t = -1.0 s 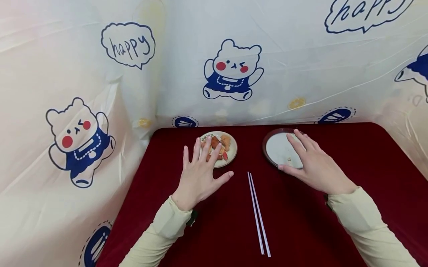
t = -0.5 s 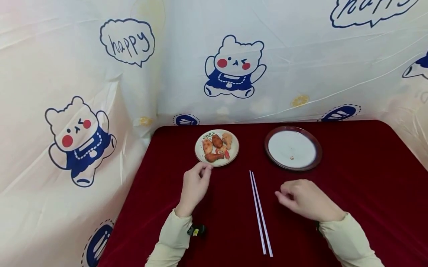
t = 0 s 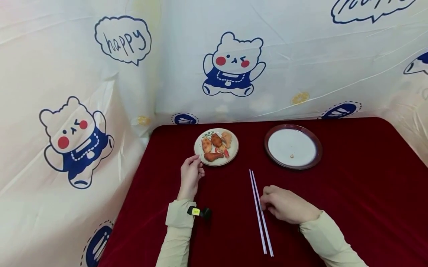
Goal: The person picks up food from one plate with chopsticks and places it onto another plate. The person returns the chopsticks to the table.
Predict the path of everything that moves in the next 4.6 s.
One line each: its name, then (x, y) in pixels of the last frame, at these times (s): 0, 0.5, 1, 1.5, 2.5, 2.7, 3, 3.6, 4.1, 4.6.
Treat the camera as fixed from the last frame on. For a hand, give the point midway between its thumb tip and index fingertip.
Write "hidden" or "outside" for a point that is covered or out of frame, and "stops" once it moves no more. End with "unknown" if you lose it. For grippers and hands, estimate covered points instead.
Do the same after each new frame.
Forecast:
pair of lilac chopsticks: (260, 211) (258, 211) (255, 209) (254, 209) (236, 185) (245, 169) (249, 167) (248, 166) (250, 171) (251, 170)
right hand: (262, 210) (255, 219) (249, 219) (246, 219) (232, 186) (238, 173) (242, 172) stops

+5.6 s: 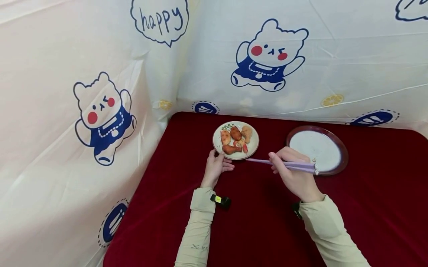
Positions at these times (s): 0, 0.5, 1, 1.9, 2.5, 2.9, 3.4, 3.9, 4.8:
pair of lilac chopsticks: (281, 164) (264, 158) (261, 152) (262, 145) (258, 148) (260, 149) (259, 150) (258, 152) (261, 155)
right hand: (264, 161) (248, 157) (244, 152) (250, 140) (244, 145) (244, 145) (245, 144) (242, 144) (245, 148)

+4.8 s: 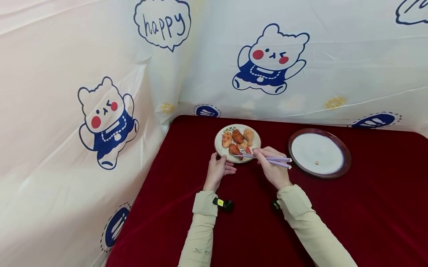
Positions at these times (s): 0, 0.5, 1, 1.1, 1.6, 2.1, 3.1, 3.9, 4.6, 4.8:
pair of lilac chopsticks: (263, 158) (266, 158) (276, 157) (280, 156) (304, 153) (325, 155) (342, 156) (335, 156) stops
brown chicken drumstick: (235, 151) (236, 150) (244, 144) (248, 142) (268, 134) (288, 131) (310, 135) (309, 140) stops
right hand: (248, 150) (250, 151) (262, 146) (266, 145) (291, 142) (313, 140) (332, 142) (323, 142) stops

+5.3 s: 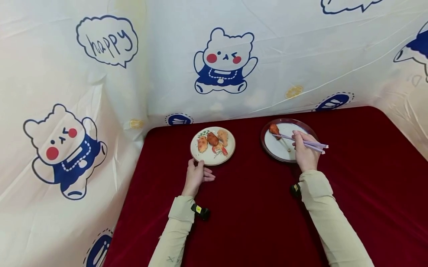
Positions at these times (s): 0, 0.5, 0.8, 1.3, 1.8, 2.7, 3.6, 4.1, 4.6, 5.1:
pair of lilac chopsticks: (301, 142) (303, 140) (302, 140) (304, 139) (311, 135) (251, 152) (243, 153) (244, 154) stops
right hand: (289, 131) (289, 130) (290, 129) (290, 127) (297, 123) (237, 143) (228, 146) stops

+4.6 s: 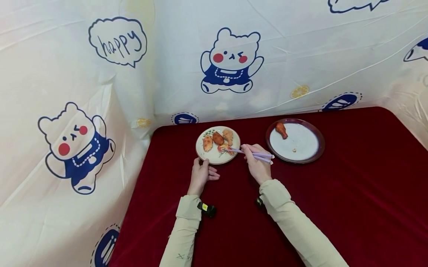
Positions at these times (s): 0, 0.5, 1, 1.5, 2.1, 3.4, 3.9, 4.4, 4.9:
pair of lilac chopsticks: (250, 154) (253, 155) (247, 153) (247, 155) (251, 155) (298, 145) (320, 144) (321, 147) (317, 142)
shrimp with red tail: (225, 149) (225, 150) (225, 150) (225, 150) (225, 148) (267, 129) (290, 127) (297, 133) (295, 131)
right hand: (236, 146) (237, 146) (232, 147) (233, 148) (236, 148) (284, 135) (306, 132) (308, 137) (305, 133)

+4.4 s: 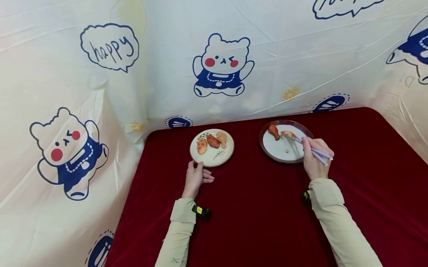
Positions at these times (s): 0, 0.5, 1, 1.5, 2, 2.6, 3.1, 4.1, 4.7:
pair of lilac chopsticks: (310, 147) (307, 142) (307, 141) (307, 138) (310, 139) (314, 142) (305, 139) (256, 150) (249, 150)
right hand: (298, 138) (295, 134) (296, 131) (299, 128) (299, 129) (305, 130) (294, 127) (243, 141) (238, 142)

